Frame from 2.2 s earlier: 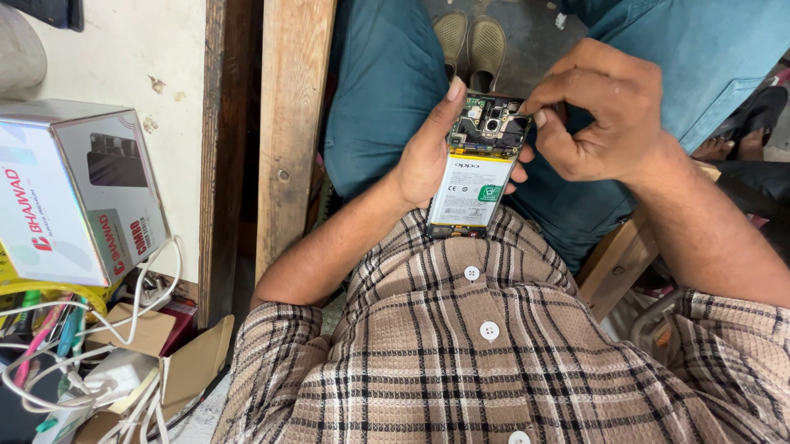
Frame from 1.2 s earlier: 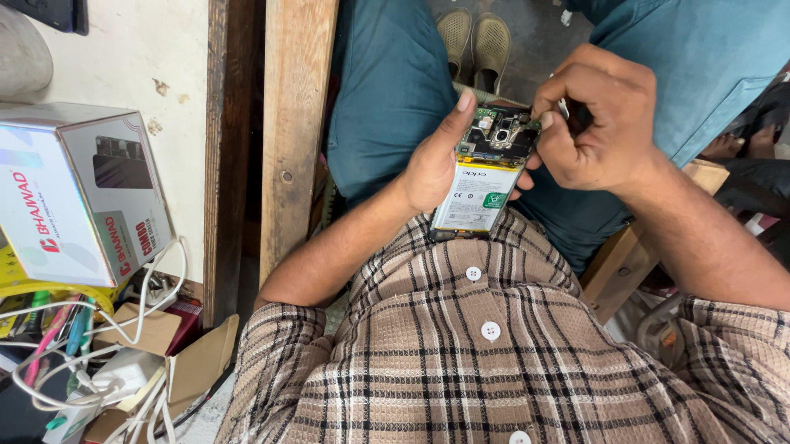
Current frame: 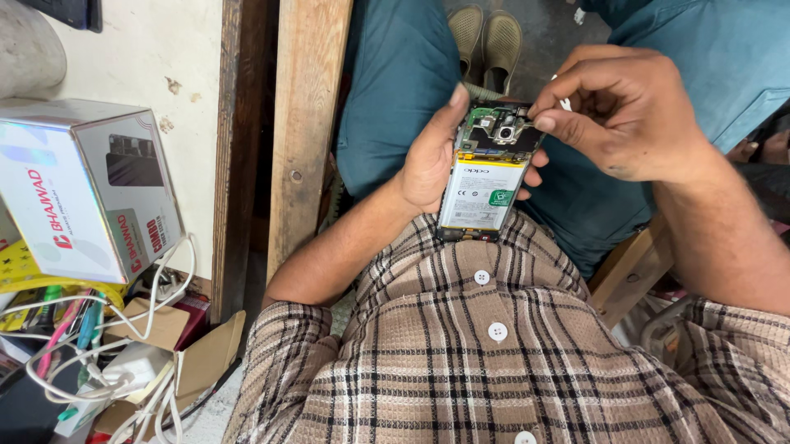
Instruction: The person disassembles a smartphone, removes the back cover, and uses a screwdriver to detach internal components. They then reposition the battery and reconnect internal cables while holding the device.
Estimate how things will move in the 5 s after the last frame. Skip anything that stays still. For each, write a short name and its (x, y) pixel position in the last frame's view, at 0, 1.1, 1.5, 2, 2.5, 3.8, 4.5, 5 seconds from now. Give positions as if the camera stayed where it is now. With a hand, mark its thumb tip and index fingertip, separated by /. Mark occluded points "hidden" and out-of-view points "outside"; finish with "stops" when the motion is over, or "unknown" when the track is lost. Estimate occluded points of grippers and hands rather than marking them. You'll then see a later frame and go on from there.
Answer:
opened Oppo smartphone: (489, 173) (487, 174) (488, 177) (487, 175) (478, 168) (483, 154) (467, 148) (434, 119)
green phone motherboard: (501, 128) (498, 132) (498, 140) (491, 156) (494, 162) (481, 180) (464, 176) (457, 149)
small white pry tool: (564, 102) (557, 95) (545, 99) (568, 145) (571, 168) (520, 82) (554, 52) (524, 147)
left hand: (452, 90)/(531, 122) (460, 98)/(529, 130) (468, 110)/(528, 140) (457, 114)/(523, 130) (439, 96)/(530, 109) (484, 168)/(513, 129) (459, 126)/(511, 106) (341, 78)/(458, 24)
right hand: (542, 115)/(541, 108) (529, 114)/(524, 102) (526, 126)/(509, 108) (530, 165)/(536, 140) (524, 168)/(537, 149) (472, 93)/(493, 80) (513, 54)/(519, 54) (492, 152)/(503, 150)

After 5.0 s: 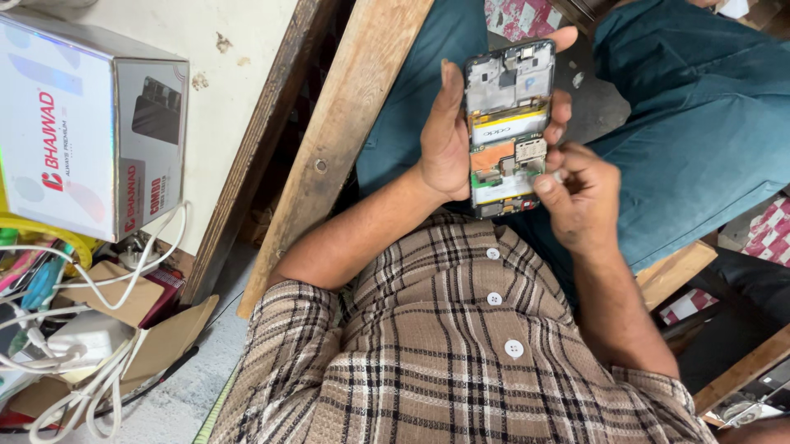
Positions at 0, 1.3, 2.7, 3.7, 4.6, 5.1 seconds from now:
opened Oppo smartphone: (509, 130) (527, 138) (520, 138) outside outside outside
green phone motherboard: (509, 163) (509, 172) (516, 166) (642, 32) (643, 1) outside
small white pry tool: (562, 175) (565, 139) (568, 109) hidden outside outside
left hand: (434, 66)/(553, 46) (508, 172)/(537, 139) (516, 157)/(555, 129) (650, 13)/outside outside outside
right hand: (532, 173)/(538, 175) (522, 131)/(531, 117) (538, 112)/(538, 107) outside outside outside

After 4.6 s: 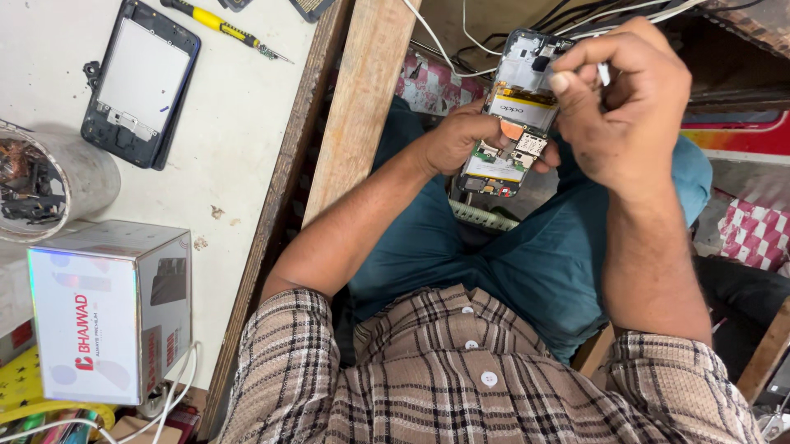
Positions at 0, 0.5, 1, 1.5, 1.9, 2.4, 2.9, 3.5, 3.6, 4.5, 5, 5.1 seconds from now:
opened Oppo smartphone: (516, 115) (503, 86) (505, 78) (516, 82) (519, 79) (514, 82) (511, 83) (507, 81) (507, 80) (513, 82) stops
green phone motherboard: (511, 146) (517, 113) (529, 100) (544, 90) (539, 87) (538, 91) (535, 87) (530, 84) (530, 83) (541, 88) stops
small white pry tool: (604, 73) (581, 91) (609, 108) (639, 126) hidden hidden hidden hidden hidden (632, 125) (627, 136) (627, 137)
left hand: (499, 142)/(549, 125) (522, 117)/(534, 70) (532, 112)/(529, 54) (552, 133)/(507, 14) (552, 120)/(489, 11) (553, 123)/(492, 13) (554, 124)/(502, 27) (552, 126)/(498, 31) (550, 125)/(498, 29) (554, 120)/(511, 38) (554, 129)/(511, 37) (554, 130)/(510, 36)
right hand: (556, 71)/(562, 72) (556, 101)/(552, 83) (518, 149)/(545, 113) (546, 139)/(555, 109) (555, 143)/(572, 105) (616, 115)/(632, 106) (568, 115)/(590, 112) (540, 112)/(561, 116) (539, 111)/(559, 114) (538, 120)/(550, 140) (531, 120)/(545, 141) (530, 119)/(542, 143)

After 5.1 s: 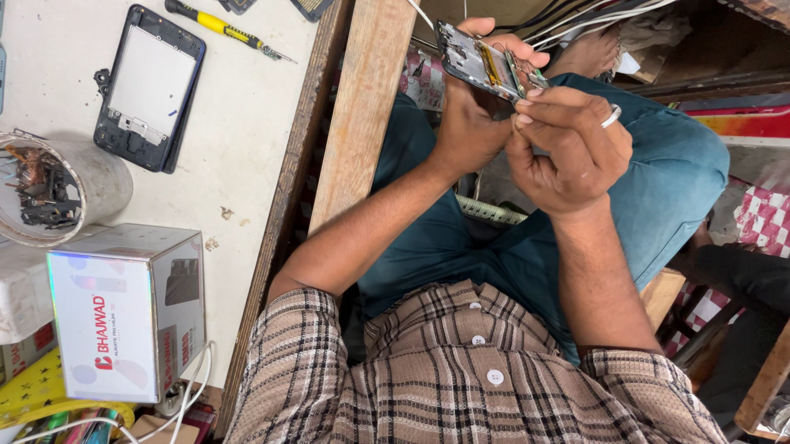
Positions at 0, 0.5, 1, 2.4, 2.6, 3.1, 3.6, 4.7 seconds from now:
opened Oppo smartphone: (496, 72) (495, 73) (503, 80) (498, 80) (500, 81) (501, 81) (505, 82) (517, 78)
green phone motherboard: (526, 75) (524, 77) (531, 83) (528, 84) (528, 85) (530, 84) (532, 85) (539, 106)
small white pry tool: (611, 116) (606, 120) (623, 106) (615, 108) (611, 125) (607, 127) (619, 97) hidden
left hand: (542, 115)/(490, 23) (542, 114)/(490, 24) (544, 123)/(496, 27) (541, 127)/(488, 32) (544, 120)/(491, 32) (544, 121)/(495, 33) (546, 123)/(497, 31) (545, 143)/(534, 17)
right hand: (512, 105)/(526, 127) (512, 106)/(522, 130) (530, 116)/(552, 129) (522, 122)/(541, 138) (507, 119)/(528, 139) (505, 117)/(521, 141) (531, 120)/(546, 128) (553, 131)/(569, 132)

